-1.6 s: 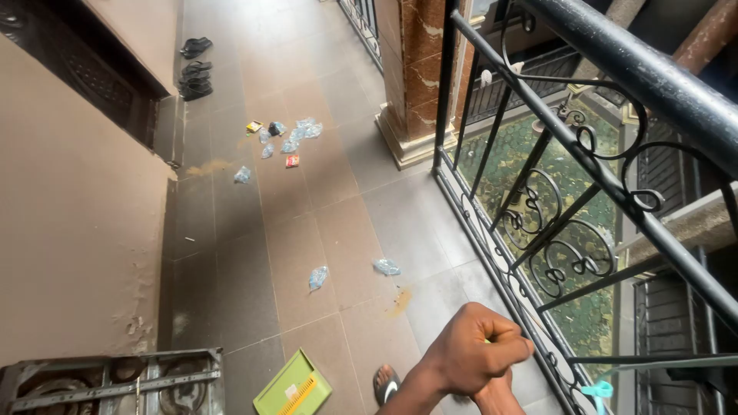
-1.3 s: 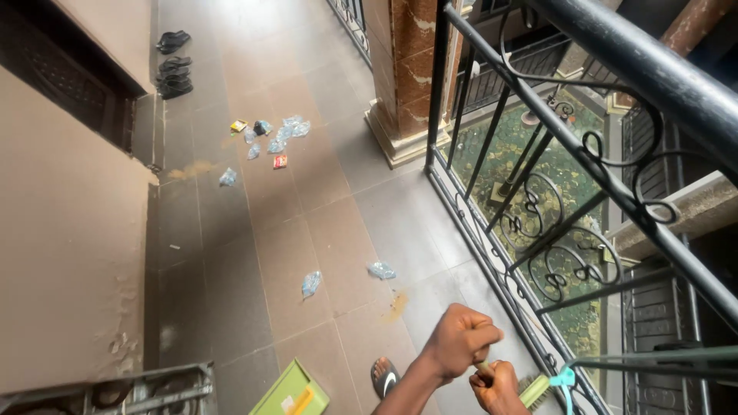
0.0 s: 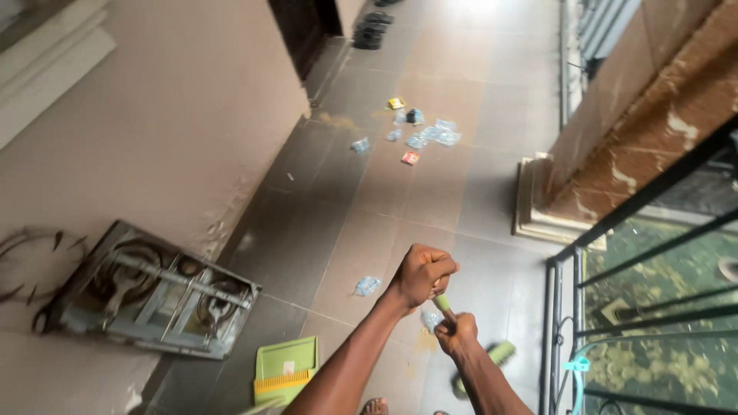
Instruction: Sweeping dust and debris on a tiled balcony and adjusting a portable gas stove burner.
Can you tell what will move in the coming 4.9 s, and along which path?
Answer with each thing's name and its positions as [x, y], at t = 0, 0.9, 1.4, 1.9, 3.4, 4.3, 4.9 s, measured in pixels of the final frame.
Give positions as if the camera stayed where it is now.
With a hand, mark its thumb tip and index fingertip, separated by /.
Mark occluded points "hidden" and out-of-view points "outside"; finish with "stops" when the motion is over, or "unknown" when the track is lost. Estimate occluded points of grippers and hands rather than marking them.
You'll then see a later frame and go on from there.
green broom with metal handle: [464, 344] [339, 374] outside outside [359, 351] outside outside
green long-handled dustpan: [284, 375] [284, 375] [284, 375] [284, 375] [284, 375] [284, 375] [218, 394]
left hand: [455, 267]/[431, 281] [330, 342]/[332, 362] outside outside [373, 296]/[371, 296] [249, 378]/[224, 368] outside
right hand: [452, 317]/[454, 317] [342, 311]/[337, 322] outside outside [327, 286]/[355, 298] outside outside

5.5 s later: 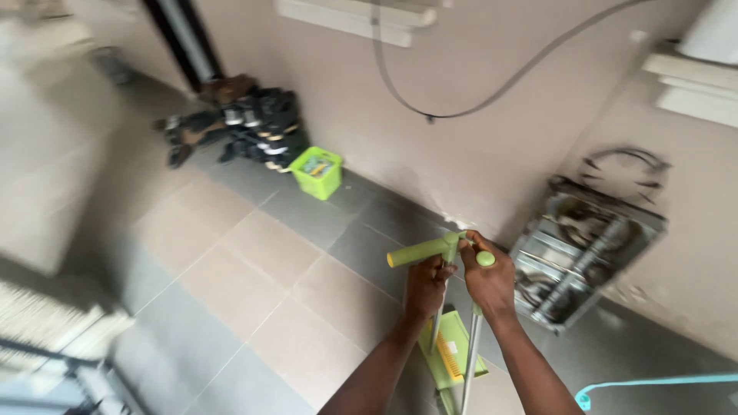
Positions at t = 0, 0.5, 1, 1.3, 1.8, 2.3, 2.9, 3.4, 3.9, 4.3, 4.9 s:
green broom with metal handle: [473, 346] [370, 339] outside outside outside outside [305, 339] [314, 200] [336, 153] [339, 145] [341, 142]
green long-handled dustpan: [442, 323] [336, 325] outside outside outside outside outside hidden hidden hidden hidden
left hand: [452, 268]/[450, 268] [315, 277]/[302, 271] [192, 382]/[194, 385] outside outside outside [304, 285]/[302, 284] [342, 185]/[327, 182] [375, 150]/[366, 149] [374, 160]/[371, 157] [371, 159]/[370, 154]
right hand: [463, 244]/[463, 236] [303, 254]/[297, 240] [175, 361]/[156, 355] outside outside [123, 389]/[110, 393] [214, 257]/[208, 248] [304, 152]/[304, 161] [361, 111]/[361, 124] [361, 122]/[359, 132] [374, 117]/[372, 126]

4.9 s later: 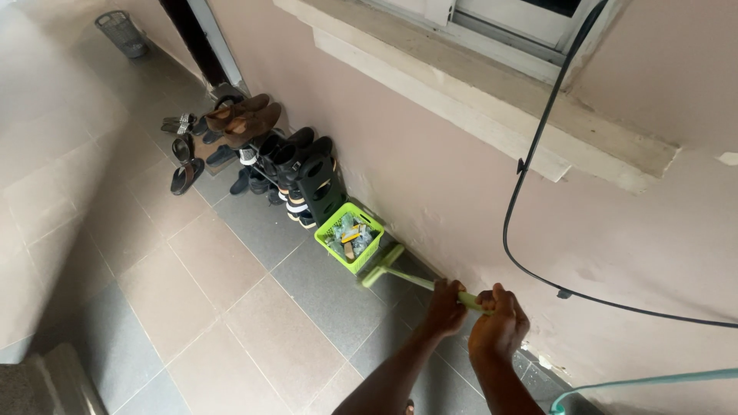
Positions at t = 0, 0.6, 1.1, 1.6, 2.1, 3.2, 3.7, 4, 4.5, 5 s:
green broom with metal handle: [422, 282] [435, 281] [433, 284] [443, 287] [495, 340] [502, 378] outside outside outside outside
left hand: [461, 304]/[461, 292] [477, 306]/[478, 295] [475, 312]/[474, 302] [483, 316]/[484, 305] [547, 370]/[541, 363] outside/[544, 404] outside outside outside outside
right hand: [500, 287]/[494, 306] [523, 284]/[515, 297] [509, 288]/[493, 298] [530, 298]/[523, 313] [604, 359]/[585, 370] outside outside outside outside outside

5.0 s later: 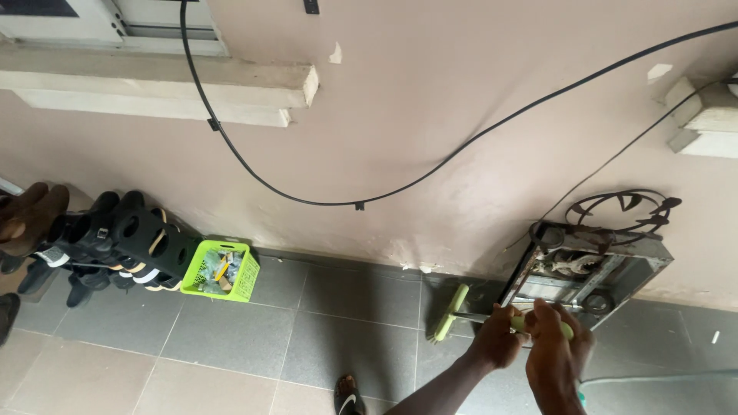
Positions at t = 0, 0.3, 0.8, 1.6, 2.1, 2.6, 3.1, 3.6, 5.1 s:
green broom with metal handle: [482, 319] [456, 313] [418, 318] [468, 314] [409, 311] [497, 323] [490, 328] [464, 340] [588, 400]
left hand: [528, 339]/[523, 324] [513, 337]/[508, 321] [465, 331]/[465, 330] [517, 344]/[515, 330] [461, 323]/[455, 314] [542, 333]/[540, 328] [555, 350]/[547, 340] [522, 363]/[512, 351] outside/[685, 402]
right hand: [539, 306]/[529, 316] [557, 311]/[546, 320] [499, 311]/[491, 324] [555, 324]/[558, 320] [488, 299]/[480, 316] [560, 302]/[550, 320] [602, 317]/[605, 335] [546, 342]/[537, 362] [707, 387]/[712, 375]

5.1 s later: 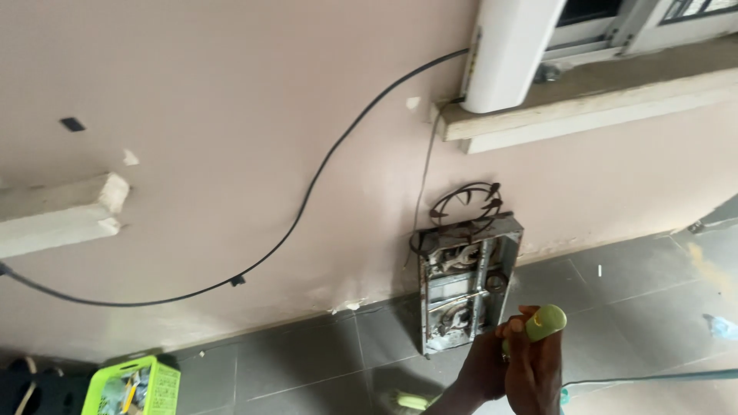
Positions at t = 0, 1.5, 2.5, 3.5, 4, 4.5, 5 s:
green broom with metal handle: [479, 369] [649, 261] [617, 220] [581, 211] stops
portable two-burner gas stove: [465, 285] [465, 285] [465, 285] [456, 283] [450, 302] [454, 296] [457, 291]
round black burner grates: [466, 205] [466, 205] [466, 205] [466, 205] [466, 205] [466, 205] [446, 227]
left hand: [529, 358]/[525, 340] [653, 222]/[647, 196] [605, 171]/[590, 156] [397, 247]/[405, 268] [384, 274]/[397, 280] [388, 263]/[402, 260] [397, 265]/[407, 268]
right hand: [518, 325]/[522, 312] [668, 183]/[660, 187] [602, 158]/[607, 150] [492, 226]/[493, 234] [484, 256]/[480, 271] [486, 246]/[476, 262] [480, 245]/[476, 230]

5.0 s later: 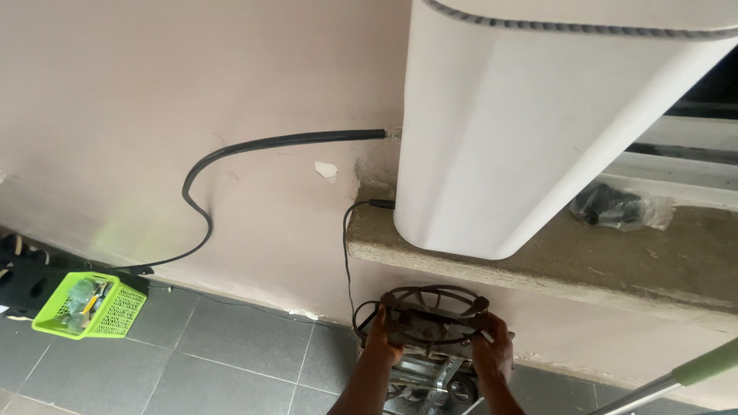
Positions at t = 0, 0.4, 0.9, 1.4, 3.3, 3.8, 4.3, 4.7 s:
portable two-burner gas stove: [436, 363] [438, 363] [435, 366] [437, 365] [441, 388] [430, 384] [392, 379] [372, 360]
round black burner grates: [434, 314] [433, 312] [436, 312] [443, 333] [444, 378] [427, 372] [386, 368] [361, 344]
left hand: [382, 304]/[394, 309] [385, 302]/[396, 312] [382, 307]/[395, 312] [374, 309]/[395, 319] [392, 355]/[387, 371] [376, 363]/[374, 375] [332, 363]/[332, 369] [308, 334]/[307, 339]
right hand: [480, 338]/[485, 316] [475, 331]/[479, 319] [480, 322]/[473, 316] [483, 354]/[475, 350] unknown

